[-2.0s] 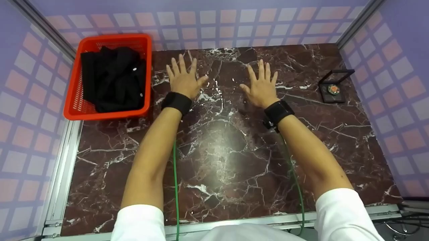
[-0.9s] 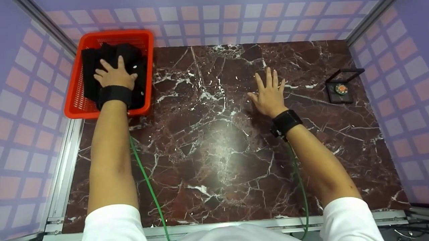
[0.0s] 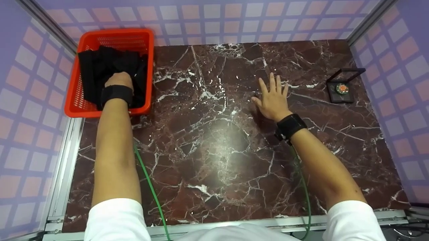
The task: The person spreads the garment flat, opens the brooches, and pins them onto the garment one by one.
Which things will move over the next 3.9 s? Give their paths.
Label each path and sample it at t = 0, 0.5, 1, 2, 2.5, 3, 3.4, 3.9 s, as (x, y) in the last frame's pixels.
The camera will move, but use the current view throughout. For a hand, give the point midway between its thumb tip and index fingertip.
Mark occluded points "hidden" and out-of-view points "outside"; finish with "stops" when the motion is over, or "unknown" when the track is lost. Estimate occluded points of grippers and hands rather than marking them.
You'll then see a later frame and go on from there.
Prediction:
black button-up shirt: (114, 72) (117, 75) (120, 76) (119, 74) (119, 73) (120, 72) (119, 72) (119, 57)
left hand: (129, 88) (119, 63) (112, 56) unknown
right hand: (254, 86) (254, 87) (255, 88) (265, 93) (265, 95) unknown

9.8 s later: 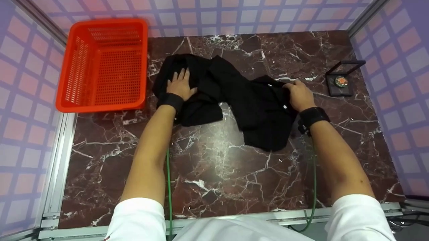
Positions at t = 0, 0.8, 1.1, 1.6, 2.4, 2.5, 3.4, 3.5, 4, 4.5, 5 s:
black button-up shirt: (229, 96) (231, 95) (232, 95) (234, 95) (259, 99) (259, 99) (258, 102) (258, 102) (254, 100) (255, 99) (258, 95)
left hand: (191, 76) (179, 72) (168, 84) (182, 87) (212, 92) (213, 91) (194, 85) (194, 84) (200, 79) (203, 75) (206, 55)
right hand: (285, 87) (289, 86) (267, 79) (229, 94) (214, 99) (215, 99) (229, 86) (234, 83) (248, 74) (253, 70) (254, 72)

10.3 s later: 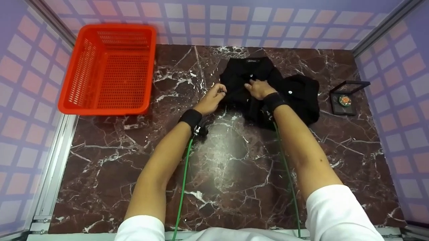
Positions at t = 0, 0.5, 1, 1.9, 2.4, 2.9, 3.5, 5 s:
black button-up shirt: (268, 92) (266, 92) (266, 92) (265, 92) (261, 92) (256, 92) (251, 93) (241, 93)
left hand: (223, 90) (218, 85) (225, 97) (229, 106) (225, 109) (216, 107) (205, 104) (183, 111)

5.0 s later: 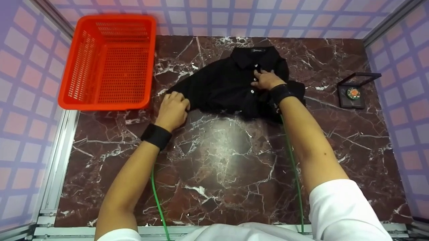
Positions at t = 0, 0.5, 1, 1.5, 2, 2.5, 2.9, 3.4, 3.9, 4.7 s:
black button-up shirt: (245, 86) (244, 85) (244, 85) (245, 85) (246, 85) (243, 87) (242, 88) (242, 89) (242, 91) (241, 94)
left hand: (184, 106) (214, 112) (226, 106) (235, 104) (244, 107) (241, 118) (236, 121) (238, 114) (232, 121) (221, 135)

